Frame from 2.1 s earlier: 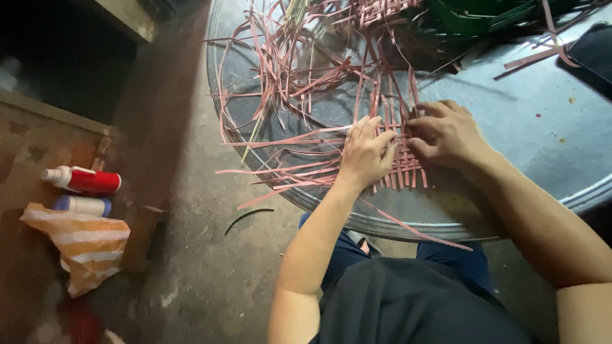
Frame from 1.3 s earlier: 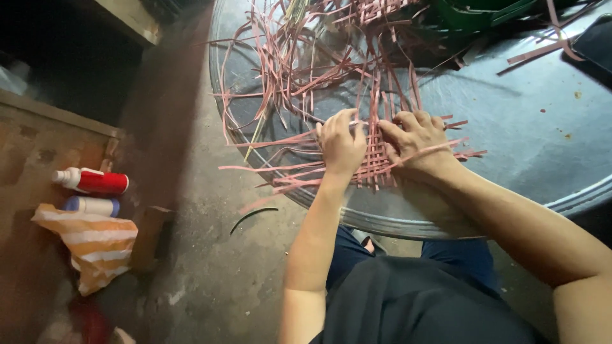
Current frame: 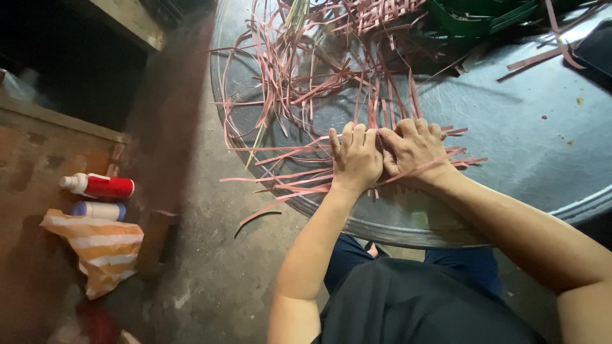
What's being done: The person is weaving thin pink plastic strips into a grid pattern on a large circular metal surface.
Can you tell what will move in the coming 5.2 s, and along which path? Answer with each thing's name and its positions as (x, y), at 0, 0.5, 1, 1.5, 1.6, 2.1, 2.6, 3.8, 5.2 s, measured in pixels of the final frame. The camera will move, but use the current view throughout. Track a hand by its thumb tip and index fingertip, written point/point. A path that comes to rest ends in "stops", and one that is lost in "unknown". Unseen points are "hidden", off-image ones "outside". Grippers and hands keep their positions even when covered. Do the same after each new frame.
woven pink strip grid: (384, 160) (385, 160) (386, 160) (392, 159) (392, 158) (385, 160) (387, 172) (377, 187) (379, 176)
long pink plastic strip: (387, 182) (387, 182) (387, 182) (387, 182) (387, 182) (387, 182) (382, 198) (277, 137) hidden
left hand: (373, 149)/(372, 134) (372, 152)/(365, 141) (372, 152)/(364, 145) (371, 152)/(363, 143) (370, 150)/(365, 140) (357, 181)/(359, 174) (371, 202)/(370, 198) (330, 148)/(329, 137) (377, 182)/(347, 164)
right hand: (387, 155)/(388, 139) (387, 155)/(388, 139) (386, 156)/(387, 139) (403, 164)/(410, 132) (402, 167)/(408, 133) (400, 167)/(407, 134) (410, 166)/(412, 125) (392, 155)/(397, 139) (373, 160)/(363, 143)

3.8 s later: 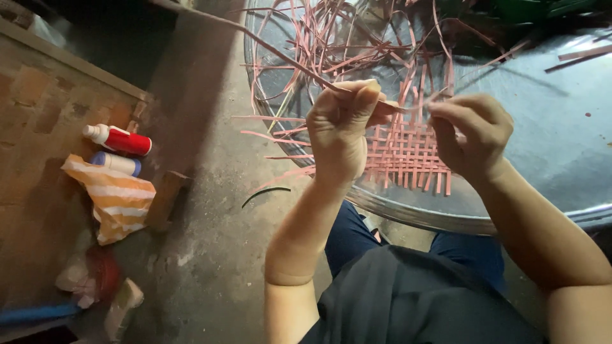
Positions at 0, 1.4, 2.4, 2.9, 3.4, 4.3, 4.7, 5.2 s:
woven pink strip grid: (406, 153) (404, 152) (404, 158) (404, 157) (405, 158) (421, 154) (429, 157) (423, 159)
long pink plastic strip: (320, 80) hidden hidden hidden hidden (471, 56) (442, 56) (429, 73)
left hand: (373, 97)/(372, 88) (401, 158)/(373, 136) (385, 182)/(367, 177) (391, 185)/(365, 178) (389, 188)/(369, 180) (394, 166)/(389, 149) (421, 153)/(432, 138) (419, 139)/(421, 120)
right hand: (428, 121)/(437, 106) (401, 135)/(393, 117) (378, 147)/(384, 122) (376, 149)/(385, 122) (379, 148)/(384, 121) (434, 103)/(436, 104) (443, 105)/(447, 108) (436, 121)/(449, 118)

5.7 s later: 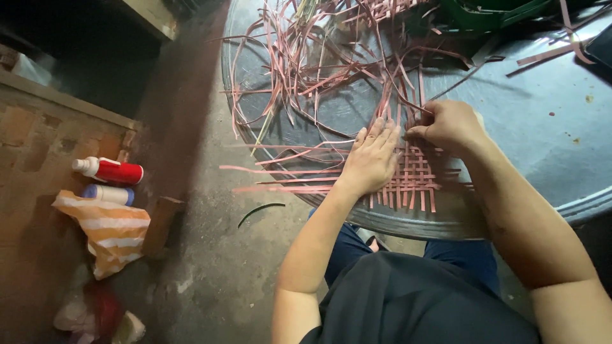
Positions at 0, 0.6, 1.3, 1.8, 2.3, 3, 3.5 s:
long pink plastic strip: (397, 88) (395, 89) (405, 94) (473, 84) (447, 63) (373, 114) (376, 113)
left hand: (398, 154)/(399, 128) (411, 126)/(418, 117) (424, 143)/(424, 118) (408, 133)/(409, 129) (415, 131)/(415, 120) (408, 124)/(415, 112) (399, 113)/(410, 105)
right hand: (408, 135)/(424, 129) (409, 130)/(424, 125) (432, 151)/(446, 148) (474, 77)/(458, 100) (449, 115)/(433, 102) (440, 143)/(431, 137) (470, 133)/(463, 134)

